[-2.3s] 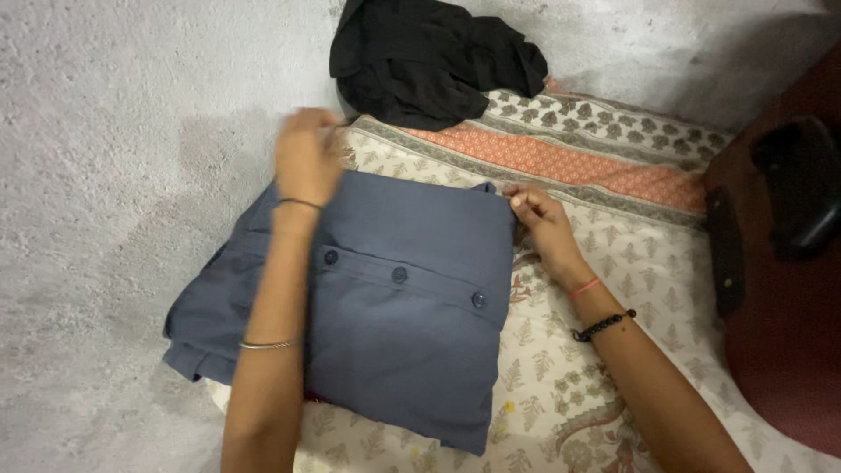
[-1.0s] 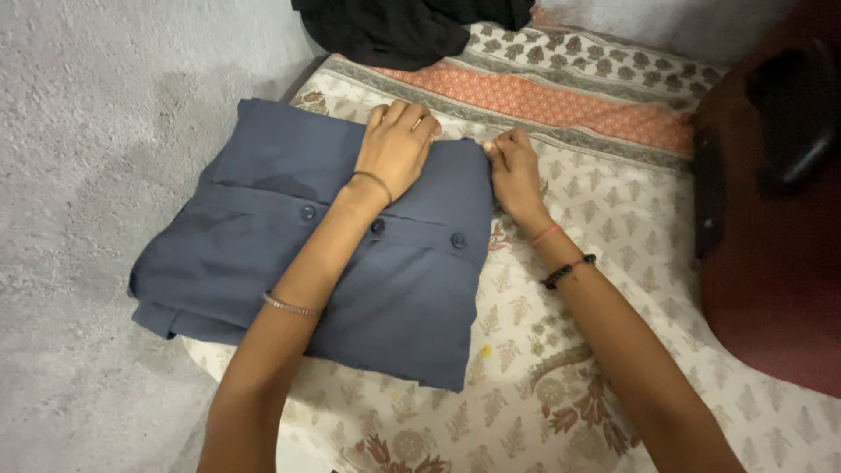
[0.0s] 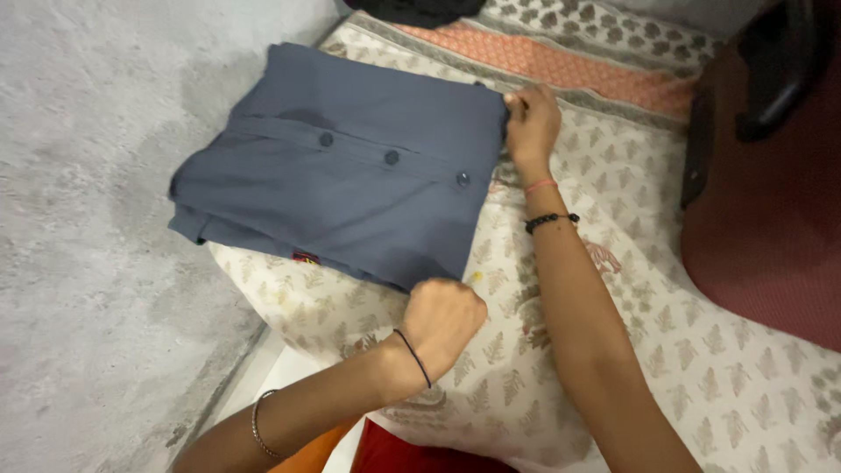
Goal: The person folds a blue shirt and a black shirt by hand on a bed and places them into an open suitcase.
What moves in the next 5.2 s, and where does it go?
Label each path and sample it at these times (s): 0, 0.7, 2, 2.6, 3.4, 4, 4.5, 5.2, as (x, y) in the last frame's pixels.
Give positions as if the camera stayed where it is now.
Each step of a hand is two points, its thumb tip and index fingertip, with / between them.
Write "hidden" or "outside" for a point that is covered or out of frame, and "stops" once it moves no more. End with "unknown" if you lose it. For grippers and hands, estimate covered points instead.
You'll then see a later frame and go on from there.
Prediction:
blue button-up uniform shirt: (348, 168) (349, 178) (343, 174) (310, 150) (244, 129) (254, 120) (392, 91) (460, 160)
left hand: (459, 316)/(458, 321) (373, 157)/(347, 120) (359, 147)/(370, 130) (352, 146)/(356, 123) (200, 173)/(86, 169) (185, 174)/(86, 119) (298, 94)/outside (356, 79)/(333, 76)
right hand: (509, 97)/(516, 104) (365, 196)/(372, 140) (500, 195)/(492, 183) (360, 63)/(383, 40) (272, 39)/(273, 18) (320, 29)/(324, 31) (536, 64)/(530, 62) (559, 107)/(562, 126)

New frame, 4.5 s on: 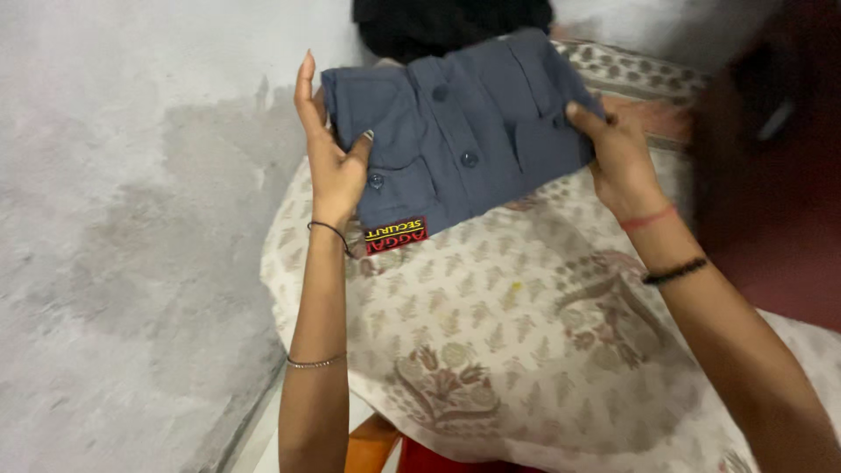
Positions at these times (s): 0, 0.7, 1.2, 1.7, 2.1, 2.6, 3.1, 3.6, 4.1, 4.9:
blue button-up uniform shirt: (453, 134) (497, 194) (488, 202) (491, 196) (491, 198) (491, 198) (492, 203) (551, 110) (530, 205) (528, 211)
left hand: (367, 139)/(309, 55) (406, 126)/(384, 124) (392, 150)/(372, 150) (483, 161)/(472, 131) (453, 152)/(436, 134) (419, 147)/(374, 132) (413, 157)/(378, 168) (431, 127)/(425, 115) (394, 231)/(411, 220) (428, 246)/(431, 241)
right hand: (573, 109)/(566, 108) (581, 145)/(584, 162) (569, 149)/(582, 153) (497, 165)/(504, 127) (531, 162)/(533, 145) (567, 153)/(585, 145) (572, 173)/(577, 182) (665, 131)/(678, 110) (653, 217)/(639, 219) (597, 249)/(594, 247)

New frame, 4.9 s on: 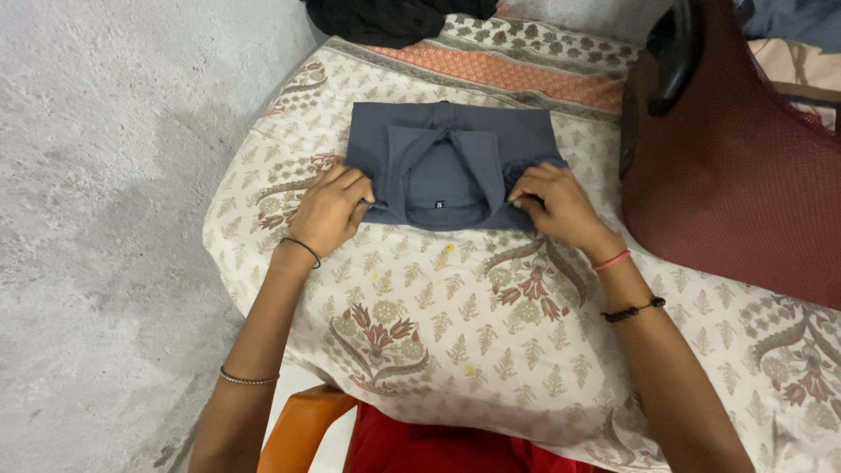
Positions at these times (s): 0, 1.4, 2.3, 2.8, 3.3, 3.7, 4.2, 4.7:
left hand: (363, 207)/(364, 201) (481, 207)/(466, 208) (427, 159)/(419, 136) (412, 178)/(414, 170) (411, 111)/(414, 109) (387, 133)/(384, 114) (369, 134)/(345, 126) (369, 157)/(342, 161)
right hand: (519, 204)/(516, 202) (511, 220)/(507, 195) (516, 210)/(514, 208) (513, 211)/(512, 207) (469, 115)/(467, 90) (516, 132)/(520, 122) (533, 160)/(549, 141) (545, 154)/(541, 164)

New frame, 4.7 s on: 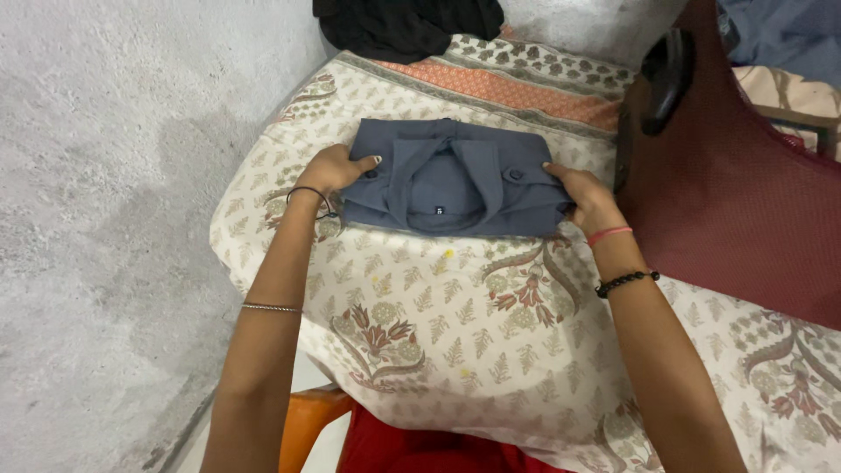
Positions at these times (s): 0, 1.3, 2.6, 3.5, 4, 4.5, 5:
blue button-up uniform shirt: (453, 179) (453, 200) (446, 184) (449, 189) stops
left hand: (377, 163)/(350, 166) (435, 127)/(426, 90) (370, 128)/(378, 107) (381, 124)/(381, 119) (378, 131)/(372, 130) (339, 142)/(332, 154) (341, 139)/(344, 153)
right hand: (548, 165)/(544, 175) (433, 285)/(413, 273) (535, 204)/(548, 209) (528, 136)/(524, 131) (520, 152)/(526, 130) (378, 214)/(360, 196) (377, 227)/(354, 201)

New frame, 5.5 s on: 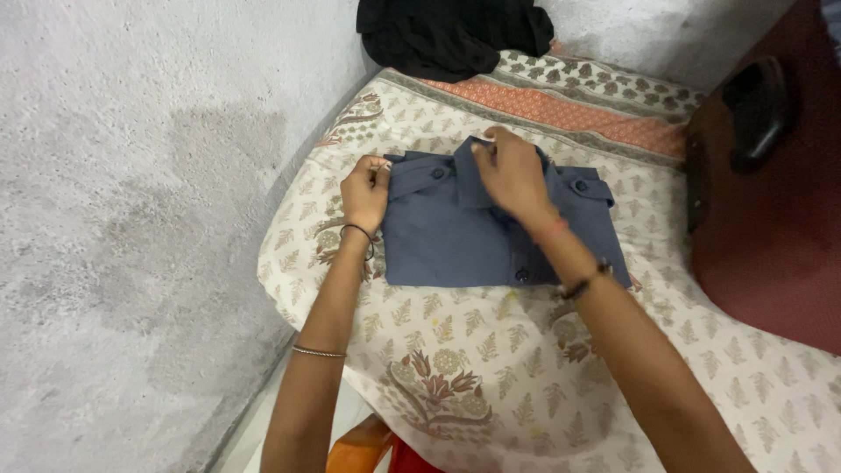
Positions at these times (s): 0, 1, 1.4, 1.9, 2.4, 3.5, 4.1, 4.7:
blue button-up uniform shirt: (502, 221) (501, 219) (503, 222) (502, 217) (491, 216) (497, 211) (490, 213) (482, 221)
left hand: (385, 167)/(384, 165) (380, 162)/(374, 157) (391, 169)/(379, 189) (380, 166)/(376, 167) (475, 145)/(445, 155) (495, 126)/(485, 117) (486, 130)/(485, 122) (522, 142)/(510, 152)
right hand: (476, 149)/(485, 135) (464, 153)/(470, 122) (426, 252)/(410, 229) (441, 263)/(423, 238) (544, 147)/(551, 139) (499, 177)/(506, 168) (552, 159)/(545, 152) (612, 160)/(601, 168)

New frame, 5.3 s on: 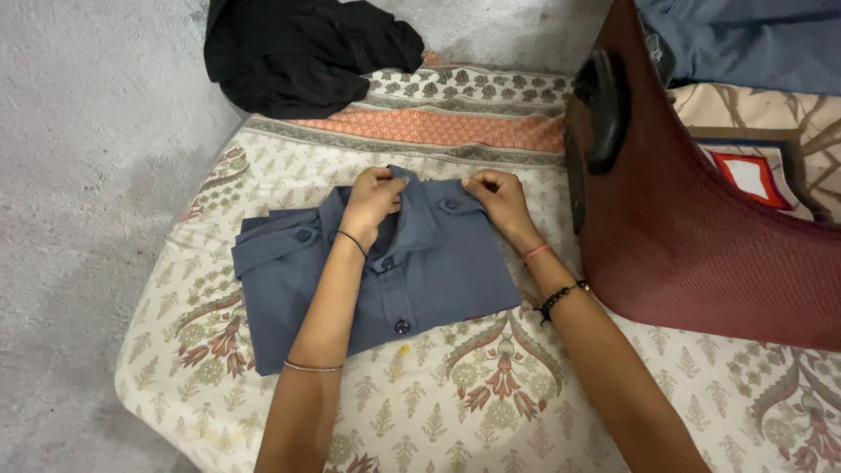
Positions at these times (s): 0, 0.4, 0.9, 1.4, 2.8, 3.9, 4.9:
left hand: (405, 180)/(401, 178) (394, 186)/(405, 179) (424, 186)/(400, 179) (405, 206)/(419, 198) (379, 247)/(369, 247) (420, 235)/(397, 235) (410, 200)/(383, 158)
right hand: (465, 183)/(467, 192) (475, 183)/(474, 186) (439, 228)/(438, 222) (426, 265)/(421, 248) (391, 332)/(376, 300) (412, 290)/(410, 277) (462, 183)/(470, 189)

